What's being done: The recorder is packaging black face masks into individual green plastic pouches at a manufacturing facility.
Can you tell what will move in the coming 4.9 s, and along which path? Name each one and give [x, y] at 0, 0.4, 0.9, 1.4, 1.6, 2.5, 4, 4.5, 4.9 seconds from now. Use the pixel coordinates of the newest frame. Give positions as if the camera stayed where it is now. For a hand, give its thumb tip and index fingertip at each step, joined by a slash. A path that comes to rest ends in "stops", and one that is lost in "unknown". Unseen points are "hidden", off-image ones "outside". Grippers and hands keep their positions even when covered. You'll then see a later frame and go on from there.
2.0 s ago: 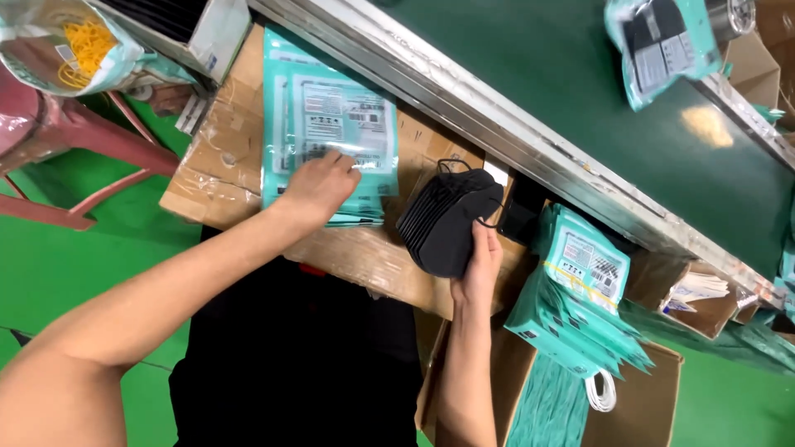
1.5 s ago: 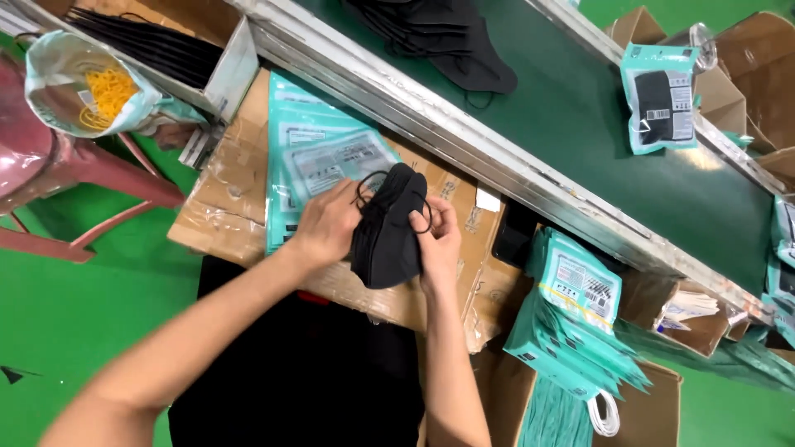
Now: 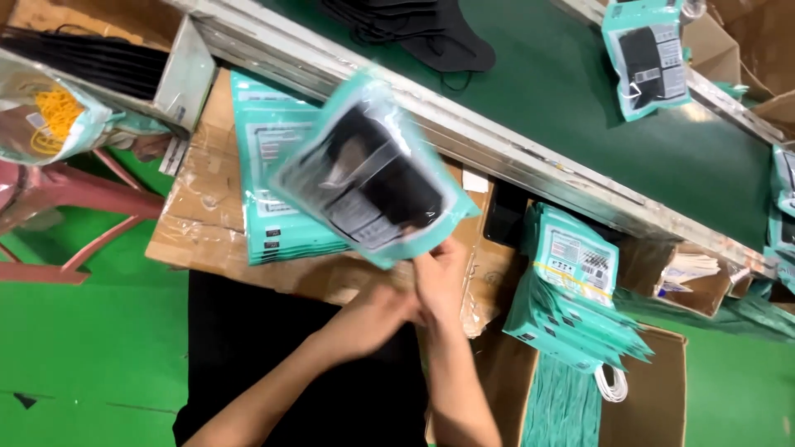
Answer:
stack of black face masks: [385, 171] [380, 249] [386, 275] [395, 250] [733, 188] hidden hidden hidden hidden
green plastic pouch: [370, 171] [399, 237] [399, 261] [409, 236] [726, 193] hidden hidden hidden hidden
stack of black face masks: [420, 27] [420, 27] [420, 27] [420, 27] [420, 27] [532, 280] [453, 262] [424, 256] [451, 273]
left hand: [409, 280]/[413, 264] [382, 241]/[380, 227] [372, 234]/[369, 227] [407, 200]/[403, 190] [387, 65]/outside [487, 275]/[507, 232] [81, 24]/[75, 24] [401, 235]/[400, 208] [417, 249]/[417, 237]
right hand: [413, 235]/[413, 228] [440, 241]/[456, 221] [451, 231]/[451, 229] [418, 251]/[425, 235] [608, 244]/[606, 223] [492, 266]/[522, 241] [471, 271]/[479, 255] [451, 277]/[458, 258] [464, 284]/[472, 275]

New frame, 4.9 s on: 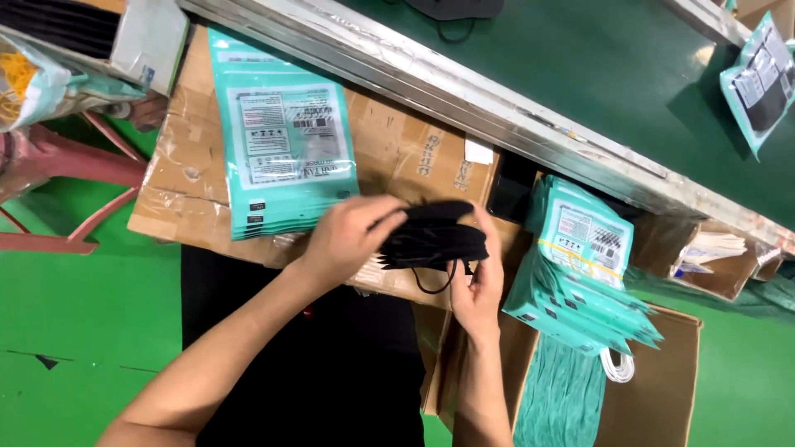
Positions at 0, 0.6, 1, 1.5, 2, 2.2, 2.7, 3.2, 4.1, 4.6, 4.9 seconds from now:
stack of black face masks: [431, 236] [444, 234] [421, 204] [347, 209] [341, 227] [340, 237] [362, 220] [419, 164] [371, 266] [372, 264] [419, 245]
green plastic pouch: [289, 149] [289, 149] [295, 140] [300, 142] [276, 164] [274, 167] [357, 139] [393, 158] [363, 251] [376, 251] [426, 233]
left hand: [396, 211]/[397, 198] [402, 248]/[400, 197] [305, 190]/[310, 183] [322, 198]/[323, 175] [307, 208]/[310, 195] [305, 206]/[304, 198] [317, 201]/[289, 165] [396, 234]/[396, 220] [303, 213]/[309, 190] [365, 232]/[366, 223] [421, 197]/[418, 187]
right hand: [450, 247]/[457, 238] [467, 236]/[479, 210] [458, 203]/[453, 197] [389, 190]/[379, 172] [375, 202]/[384, 175] [377, 211]/[378, 202] [410, 206]/[425, 198] [416, 238]/[412, 224] [438, 220]/[439, 215] [416, 235]/[421, 233] [445, 234]/[445, 214]

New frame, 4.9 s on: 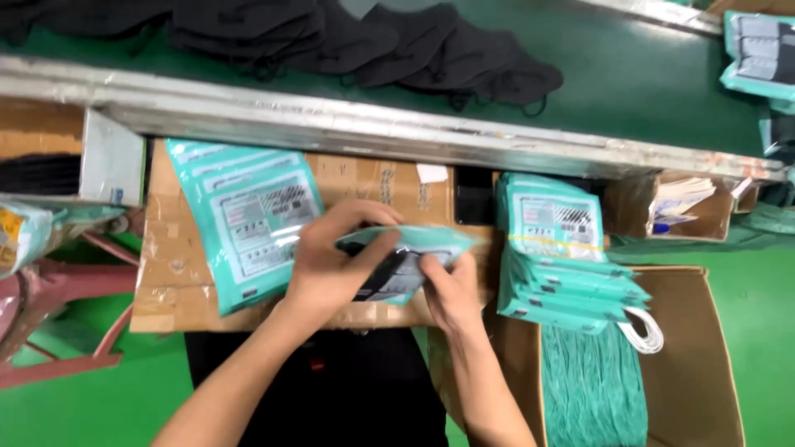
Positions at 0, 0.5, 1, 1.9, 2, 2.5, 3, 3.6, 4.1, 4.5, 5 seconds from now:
stack of black face masks: [391, 273] [760, 130] hidden hidden hidden hidden hidden hidden hidden hidden hidden
green plastic pouch: [404, 258] [767, 131] hidden hidden hidden hidden hidden hidden hidden hidden hidden
stack of black face masks: [466, 60] [466, 60] [517, 41] [434, 229] [421, 232] [413, 258] [419, 262] [428, 244] [335, 258] [335, 270] [334, 248]
green plastic pouch: [258, 230] [258, 230] [258, 230] [258, 230] [258, 230] [258, 230] [258, 230] [258, 230] [271, 205] [284, 224] [293, 210]
left hand: [388, 229]/[383, 221] [458, 93]/[463, 66] [469, 69]/[484, 35] [393, 253]/[395, 194] [388, 272]/[367, 199] [407, 288]/[379, 216] [416, 288]/[384, 216] [322, 270]/[320, 258] [289, 254]/[293, 241] [283, 254]/[278, 248] [314, 265]/[306, 248]
right hand: [425, 253]/[422, 235] [695, 202]/[670, 185] [534, 251]/[530, 238] [453, 247]/[469, 197] [441, 244]/[458, 201] [402, 288]/[433, 212] [406, 278]/[458, 213] [454, 256]/[462, 235] [365, 243]/[367, 227] [346, 258]/[358, 248] [352, 241]/[360, 219]

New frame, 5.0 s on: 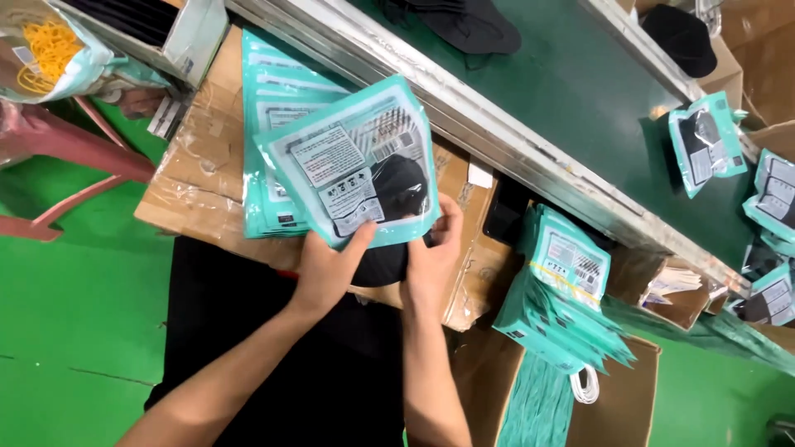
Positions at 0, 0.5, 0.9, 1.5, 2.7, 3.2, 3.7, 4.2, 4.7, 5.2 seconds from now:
stack of black face masks: [391, 217] [406, 156] [405, 203] [403, 276] hidden hidden hidden hidden hidden hidden
green plastic pouch: [354, 164] [378, 156] [418, 235] [400, 264] hidden hidden hidden hidden hidden hidden
stack of black face masks: hidden hidden hidden hidden outside [514, 269] [447, 255] [453, 260] [454, 250] [470, 236]
green plastic pouch: [276, 174] [276, 174] [276, 174] [276, 174] [276, 174] [276, 174] [276, 174] [276, 174] [276, 174] [326, 149]
left hand: [373, 225]/[368, 206] [402, 272]/[408, 265] [428, 236]/[430, 218] [403, 225]/[404, 221] [460, 1]/outside [478, 244]/[502, 227] [433, 280]/[436, 197] [437, 285]/[438, 209] [433, 264]/[432, 210] [331, 203]/[332, 194]
right hand: [410, 218]/[425, 201] [416, 228]/[417, 216] [454, 246]/[459, 241] [482, 238]/[481, 235] [525, 260]/[527, 243] [491, 262]/[528, 240] [425, 271]/[491, 229] [433, 278]/[504, 226] [458, 275]/[475, 249] [481, 244]/[488, 228]

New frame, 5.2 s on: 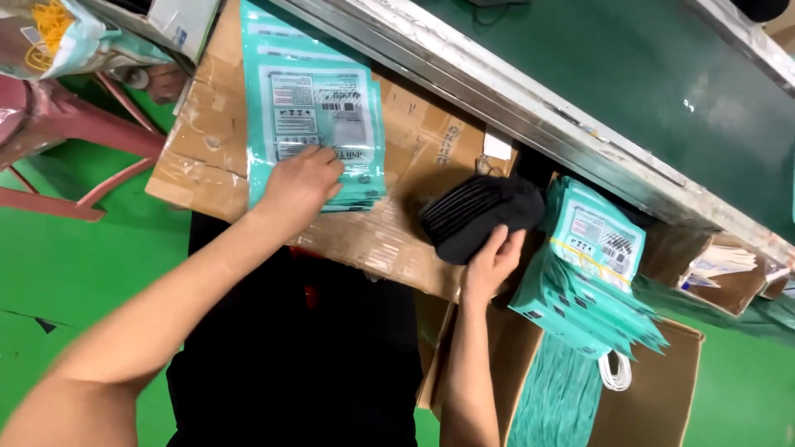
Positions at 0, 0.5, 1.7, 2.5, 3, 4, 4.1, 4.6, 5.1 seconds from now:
stack of black face masks: [482, 217] [391, 195] [406, 201] [411, 237] [414, 266] [756, 209] hidden hidden hidden
green plastic pouch: [320, 128] [321, 128] [367, 142] [423, 214] [453, 256] [761, 205] hidden hidden hidden
stack of black face masks: hidden hidden hidden hidden hidden hidden hidden outside [474, 18]
left hand: [333, 185]/[333, 176] [334, 174]/[338, 166] [383, 210]/[382, 199] [423, 240]/[435, 200] [386, 213]/[388, 215] [260, 141]/[246, 97] [240, 138]/[212, 97] [317, 46]/outside [486, 32]/[490, 26]
right hand: [493, 225]/[501, 208] [427, 189]/[421, 173] [417, 205]/[447, 185] [432, 241]/[450, 231] [499, 239]/[503, 239] [591, 220]/[589, 188] [525, 186]/[521, 158] [408, 167]/[400, 147] [478, 197]/[520, 173]

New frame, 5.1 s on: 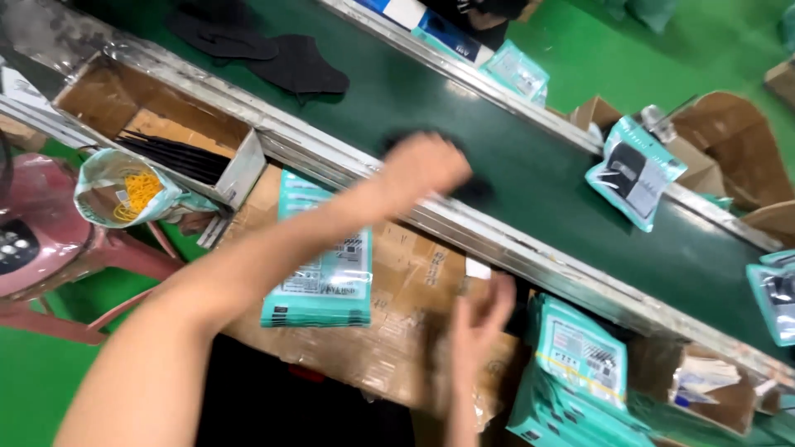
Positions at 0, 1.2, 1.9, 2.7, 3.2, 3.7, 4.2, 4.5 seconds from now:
stack of black face masks: [435, 168] [446, 329] [446, 325] [362, 320] [400, 313] [409, 260] [409, 296] [410, 325]
green plastic pouch: [323, 267] [323, 267] [323, 267] [315, 265] [398, 259] [382, 259] [409, 311] [423, 317]
left hand: [446, 175]/[447, 171] [430, 370]/[422, 280] [416, 336]/[413, 291] [338, 290]/[335, 289] [367, 307]/[355, 291] [384, 318]/[384, 311] [414, 320]/[418, 287] [389, 299]/[388, 290]
right hand: [458, 291]/[489, 270] [431, 350]/[482, 308] [462, 342]/[479, 322] [381, 311]/[389, 300] [414, 310]/[423, 295] [406, 326]/[402, 325] [427, 335]/[440, 321] [474, 325]/[486, 310]

